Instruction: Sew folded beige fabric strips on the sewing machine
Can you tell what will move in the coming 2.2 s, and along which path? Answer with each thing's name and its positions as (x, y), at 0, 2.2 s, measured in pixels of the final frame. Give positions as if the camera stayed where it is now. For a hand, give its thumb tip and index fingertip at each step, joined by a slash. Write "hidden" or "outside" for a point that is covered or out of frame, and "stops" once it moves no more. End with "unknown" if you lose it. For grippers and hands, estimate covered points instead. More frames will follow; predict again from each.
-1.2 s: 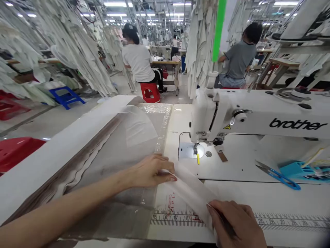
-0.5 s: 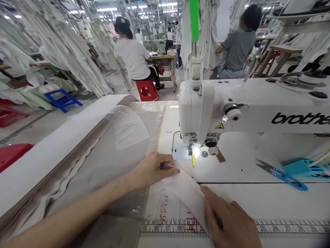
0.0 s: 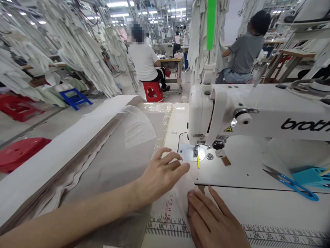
folded beige fabric strip: (185, 193) (187, 168)
left hand: (182, 168)/(187, 170) (188, 141)/(188, 137)
right hand: (197, 215)/(187, 209) (187, 188)/(188, 173)

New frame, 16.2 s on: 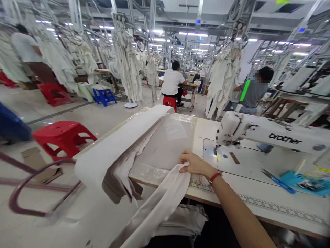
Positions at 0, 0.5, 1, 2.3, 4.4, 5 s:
folded beige fabric strip: (155, 210) (163, 180) (185, 169) (184, 162) (193, 166) (191, 169)
right hand: (177, 170)/(178, 166) (239, 178)/(241, 176) (238, 184)/(237, 178) (234, 192)/(238, 199) (222, 170)/(220, 181) (224, 176)/(222, 182)

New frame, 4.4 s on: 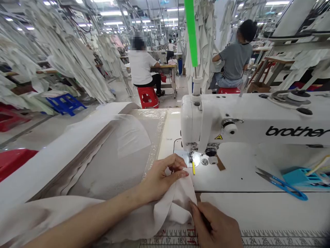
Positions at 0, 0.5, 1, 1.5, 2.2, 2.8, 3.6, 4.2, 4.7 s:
folded beige fabric strip: (131, 222) (134, 222) (150, 205) (148, 202) (140, 191) (138, 196) (134, 196) (129, 202) (135, 196)
left hand: (186, 171)/(184, 171) (185, 171)/(188, 169) (186, 165)/(185, 167) (184, 162)/(186, 163) (181, 171)/(188, 162) (182, 179)/(190, 165) (182, 167)/(182, 176) (184, 163)/(180, 172) (183, 166)/(186, 171)
right hand: (193, 205)/(194, 222) (203, 205)/(198, 220) (198, 193)/(188, 188) (201, 193)/(185, 179) (193, 180)/(187, 169) (199, 185)/(188, 171) (194, 192)/(187, 185) (196, 193)/(183, 179) (203, 193)/(191, 187)

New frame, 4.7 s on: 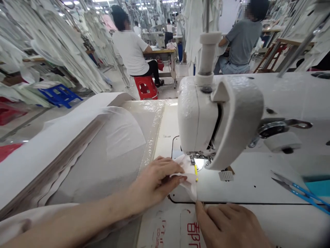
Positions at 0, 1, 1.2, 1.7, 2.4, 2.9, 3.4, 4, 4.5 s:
folded beige fabric strip: (116, 224) (109, 233) (112, 235) (109, 232) (110, 228) (112, 229) (106, 229) (82, 227) outside
left hand: (183, 177)/(187, 182) (188, 194)/(198, 197) (186, 187)/(195, 191) (183, 188)/(195, 192) (184, 183)/(196, 185) (183, 187)/(197, 194) (180, 188)/(195, 196) (177, 158)/(177, 147) (104, 176)/(128, 175)
right hand: (209, 214)/(193, 204) (192, 229)/(183, 208) (187, 236)/(181, 217) (203, 216)/(192, 201) (210, 212)/(194, 195) (216, 197)/(199, 185) (215, 207)/(193, 192) (214, 182)/(193, 171) (192, 196)/(177, 176)

